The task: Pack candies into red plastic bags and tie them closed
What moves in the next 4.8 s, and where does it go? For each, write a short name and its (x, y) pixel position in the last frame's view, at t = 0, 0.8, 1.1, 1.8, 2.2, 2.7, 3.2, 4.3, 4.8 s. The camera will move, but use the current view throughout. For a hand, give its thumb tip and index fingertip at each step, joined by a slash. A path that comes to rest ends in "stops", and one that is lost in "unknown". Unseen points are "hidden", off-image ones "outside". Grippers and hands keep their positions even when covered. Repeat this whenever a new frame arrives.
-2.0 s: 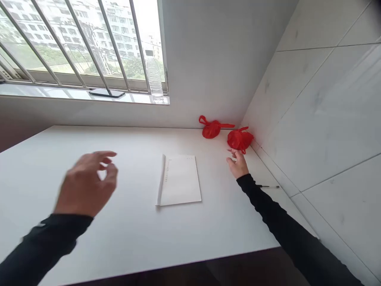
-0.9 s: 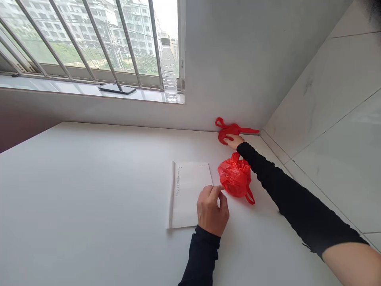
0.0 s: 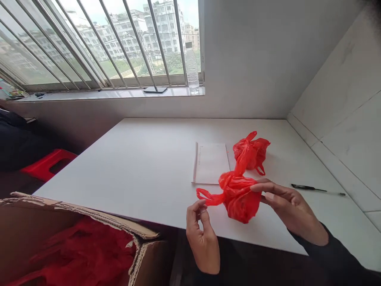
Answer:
red plastic bag with long handles: (240, 195) (240, 214) (237, 214) (234, 214) (236, 214) (230, 216) (239, 218) (231, 223) (230, 221)
left hand: (202, 208)/(203, 202) (215, 205)/(216, 206) (223, 211)/(219, 194) (228, 219)/(226, 204) (216, 213)/(213, 200) (210, 213)/(200, 202) (218, 212)/(212, 202) (210, 211)/(211, 225) (211, 211)/(217, 218)
right hand: (264, 192)/(253, 185) (253, 201)/(253, 201) (249, 205)/(245, 195) (244, 210)/(241, 200) (258, 203)/(255, 191) (265, 206)/(264, 189) (258, 271)/(239, 269) (240, 226)/(230, 224) (247, 229)/(235, 222)

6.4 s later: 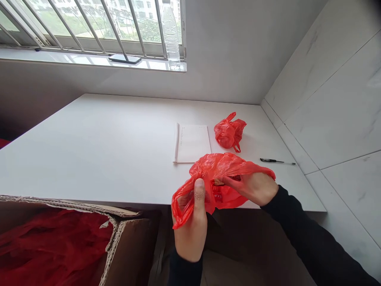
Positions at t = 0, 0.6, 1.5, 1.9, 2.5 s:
red plastic bag with long handles: (217, 180) (214, 184) (215, 185) (217, 186) (216, 188)
left hand: (201, 181)/(204, 181) (199, 181)/(200, 177) (192, 184)/(197, 190) (193, 186)/(197, 191) (195, 184)/(198, 185)
right hand: (224, 176)/(228, 178) (227, 181)/(227, 182) (231, 181)/(230, 190) (232, 176)/(232, 188) (226, 187)/(223, 189)

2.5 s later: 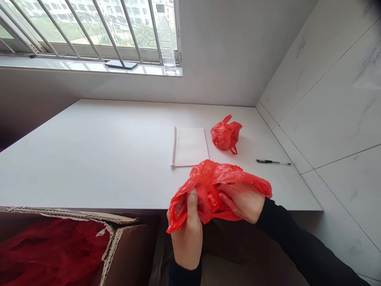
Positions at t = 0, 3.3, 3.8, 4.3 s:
red plastic bag with long handles: (213, 191) (220, 245) (215, 253) (225, 243)
right hand: (224, 190)/(221, 191) (235, 236)/(230, 239) (225, 234)/(206, 216) (234, 205)/(229, 208)

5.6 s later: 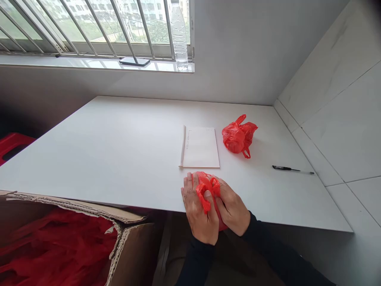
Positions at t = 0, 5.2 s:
left hand: (207, 192)/(194, 174) (127, 135)/(132, 136)
right hand: (214, 195)/(204, 180) (233, 164)/(231, 154)

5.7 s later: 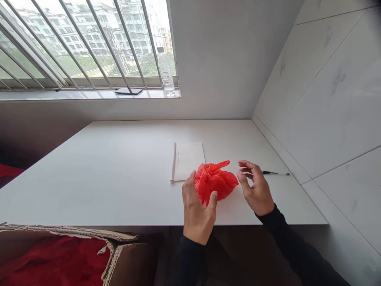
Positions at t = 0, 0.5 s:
left hand: (213, 192)/(197, 174) (190, 205)/(193, 204)
right hand: (238, 173)/(239, 165) (234, 158)/(232, 160)

